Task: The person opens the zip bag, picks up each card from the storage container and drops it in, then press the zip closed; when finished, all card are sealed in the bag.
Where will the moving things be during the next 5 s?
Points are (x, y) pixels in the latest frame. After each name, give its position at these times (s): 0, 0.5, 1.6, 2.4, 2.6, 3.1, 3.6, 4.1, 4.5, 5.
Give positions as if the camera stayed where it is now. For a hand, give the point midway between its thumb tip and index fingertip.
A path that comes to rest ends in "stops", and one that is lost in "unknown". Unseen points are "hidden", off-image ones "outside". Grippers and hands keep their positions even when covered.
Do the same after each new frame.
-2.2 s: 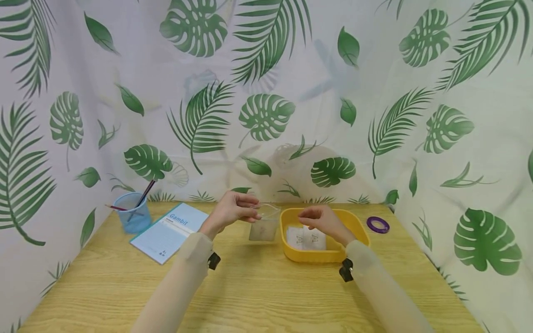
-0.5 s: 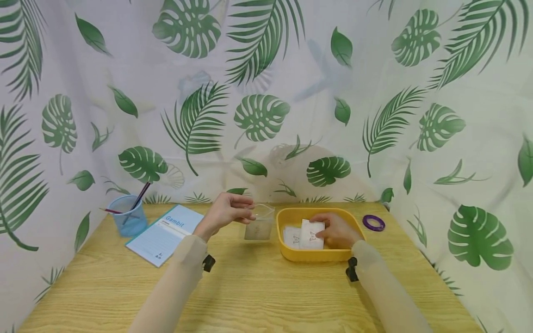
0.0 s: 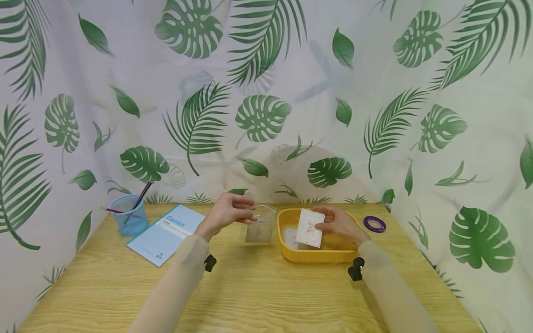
white printed card: (310, 228) (302, 215) (279, 187) (269, 199) (266, 204) (264, 216) (261, 227) (261, 228) hidden hidden
right hand: (317, 214) (311, 202) (297, 178) (284, 188) (281, 192) (279, 199) (281, 207) (283, 204) (291, 208) (303, 221)

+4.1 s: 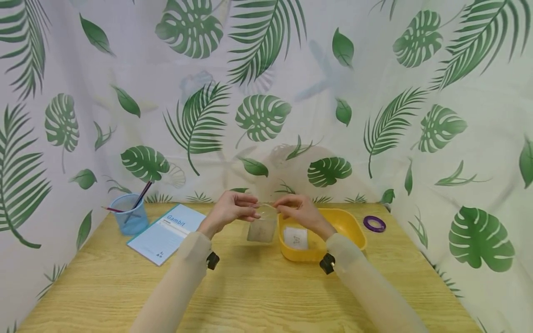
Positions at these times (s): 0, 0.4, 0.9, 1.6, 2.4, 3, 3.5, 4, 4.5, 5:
white printed card: (296, 239) (296, 239) (296, 239) (296, 239) (298, 237) (301, 228) (298, 204) (291, 195) (284, 190) (274, 187)
right hand: (283, 204) (291, 207) (303, 221) (305, 232) (305, 231) (311, 210) (313, 190) (309, 183) (303, 179) (293, 177)

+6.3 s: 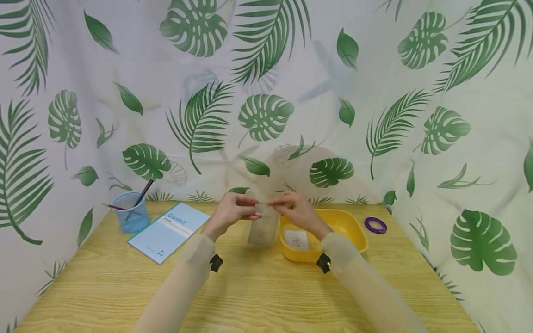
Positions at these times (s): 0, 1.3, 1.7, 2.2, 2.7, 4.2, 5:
white printed card: (297, 240) (297, 240) (297, 240) (298, 238) (300, 230) (287, 190) (273, 197)
right hand: (279, 202) (302, 224) (306, 231) (305, 230) (311, 214) (305, 182) (289, 188)

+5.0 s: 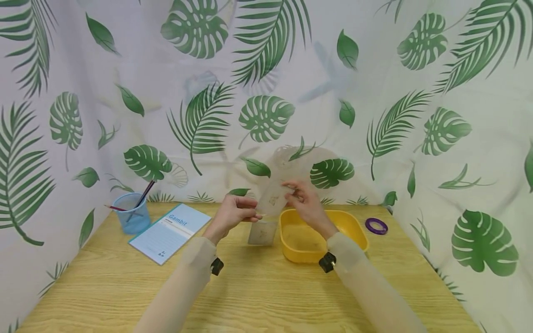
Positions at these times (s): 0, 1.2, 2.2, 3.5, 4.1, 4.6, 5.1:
white printed card: (274, 198) (265, 220) hidden hidden hidden hidden hidden
right hand: (290, 189) (282, 204) (286, 201) (277, 205) (273, 206) (279, 200) (278, 200)

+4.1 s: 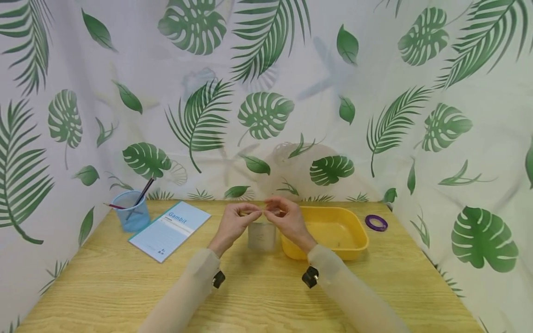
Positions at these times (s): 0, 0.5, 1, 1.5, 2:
clear plastic zip bag: (261, 229) (265, 228) (261, 228) (256, 230) (250, 238)
left hand: (270, 207) (268, 209) (261, 208) (259, 215) (255, 224)
right hand: (273, 204) (278, 198) (278, 198) (285, 200) (285, 207)

